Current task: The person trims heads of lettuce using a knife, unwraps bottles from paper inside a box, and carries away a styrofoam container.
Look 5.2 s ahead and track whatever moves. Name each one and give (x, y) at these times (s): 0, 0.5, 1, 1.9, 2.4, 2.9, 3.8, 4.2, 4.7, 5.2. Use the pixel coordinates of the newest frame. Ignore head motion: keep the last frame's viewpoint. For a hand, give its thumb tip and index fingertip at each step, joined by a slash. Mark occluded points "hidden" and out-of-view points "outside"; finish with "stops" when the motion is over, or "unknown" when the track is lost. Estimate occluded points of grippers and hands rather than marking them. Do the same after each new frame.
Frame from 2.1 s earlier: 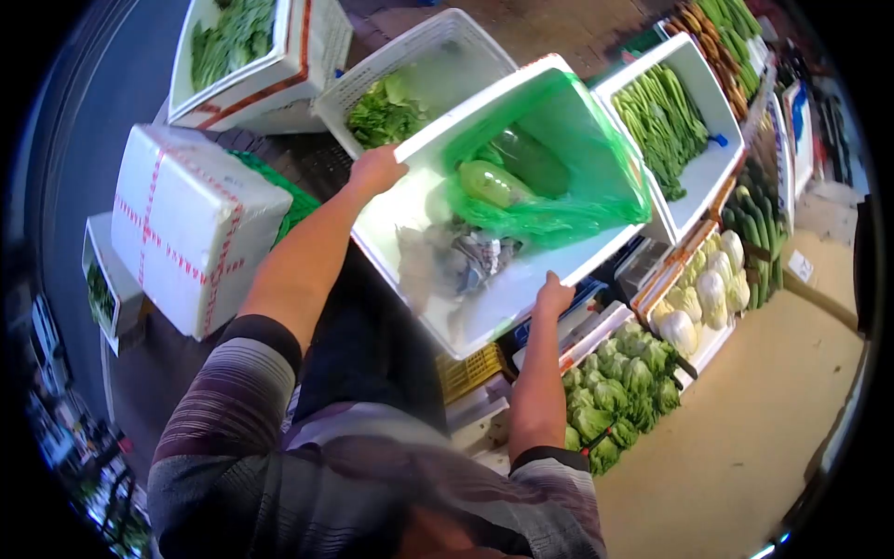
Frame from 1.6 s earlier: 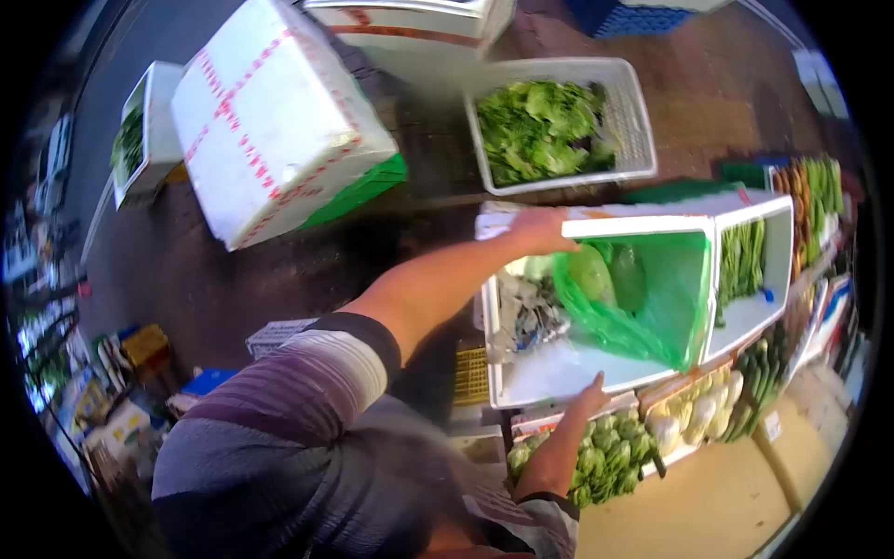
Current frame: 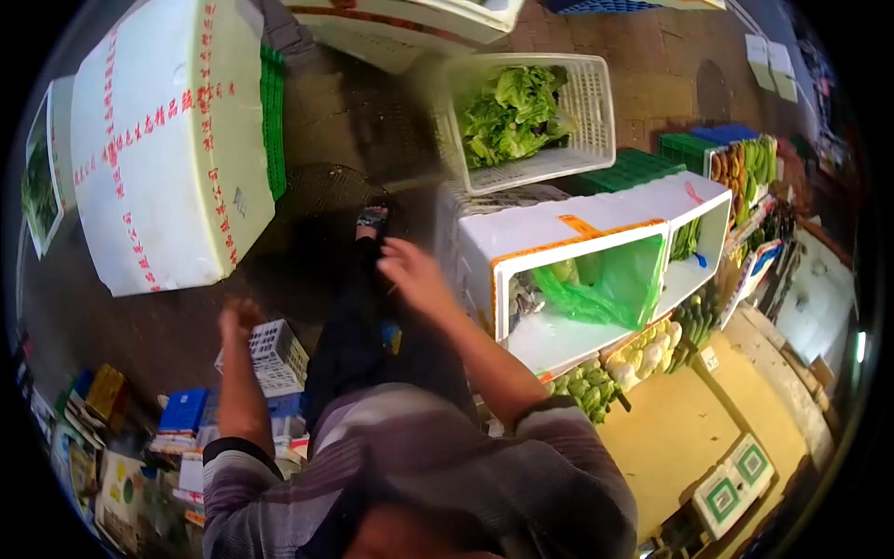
white styrofoam box with green bag and bottles: (573, 286) (607, 303) (583, 261) (573, 271) (587, 277) (616, 314) (607, 304) (611, 298) (603, 308) (608, 317)
white plastic basket of lettuce leaves: (522, 120) (522, 120) (517, 120) (420, 135) (363, 136) (398, 80) stops
left hand: (227, 295)/(236, 295) (389, 204)/(375, 190) (473, 183)/(467, 167) (374, 228)/(366, 210) (336, 216)/(317, 202) (564, 268)/(553, 237) (587, 273)/(582, 236) (618, 256)/(615, 232) (611, 247)/(606, 225) (610, 252)/(612, 235)
right hand: (383, 266)/(389, 241) (514, 302)/(532, 293) (495, 297)/(510, 291) (495, 306)/(507, 295) (496, 304)/(512, 295) (537, 333)/(550, 326) (554, 353)/(553, 356) (551, 356)/(549, 360) (550, 356)/(550, 359) (556, 360)/(554, 363)

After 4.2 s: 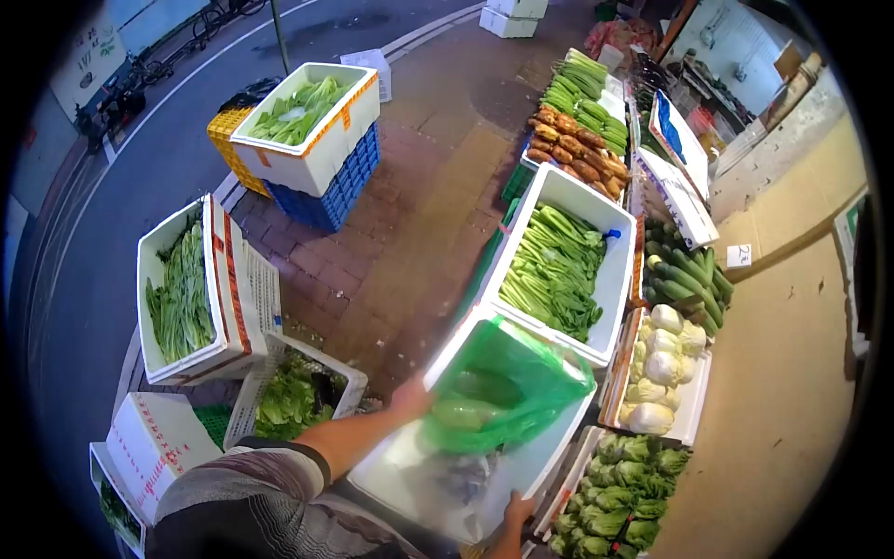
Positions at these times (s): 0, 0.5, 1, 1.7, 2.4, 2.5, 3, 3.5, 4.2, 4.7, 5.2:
white styrofoam box with green bag and bottles: (472, 423) (476, 431) (483, 433) (497, 486) (566, 352) (562, 297) (505, 144) (430, 109) (441, 44) (437, 14) (394, 13)
left hand: (437, 392)/(423, 376) (434, 388)/(417, 375) (433, 393)/(425, 378) (439, 428)/(439, 410) (562, 288)/(563, 280) (551, 245)/(551, 238) (437, 105)/(435, 106) (348, 82)/(342, 84) (386, 20)/(383, 23) outside/(390, 3) (360, 6)/(354, 8)
right hand: (514, 491)/(524, 492) (515, 492)/(525, 490) (519, 492)/(530, 491) outside (556, 556)/(579, 554) (580, 517)/(601, 514) (614, 248)/(628, 242) (528, 136)/(535, 130) (504, 49)/(513, 51) (486, 3)/(490, 4) (434, 5)/(439, 5)

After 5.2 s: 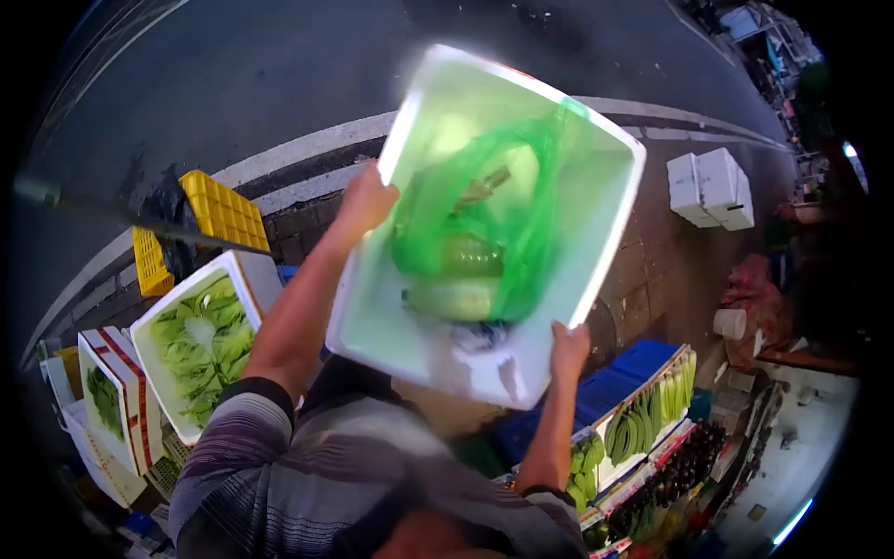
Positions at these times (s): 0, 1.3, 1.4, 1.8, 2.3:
white styrofoam box with green bag and bottles: (483, 231) (492, 151) (492, 151) (492, 151) hidden
left hand: (388, 186)/(380, 168) (551, 263)/(537, 266) (577, 268)/(564, 270) (678, 231)/(672, 231) (709, 263)/(706, 264)
right hand: (556, 324)/(568, 323) (644, 345)/(641, 346) (654, 342)/(650, 344) (656, 370)/(652, 373) (711, 350)/(707, 349)

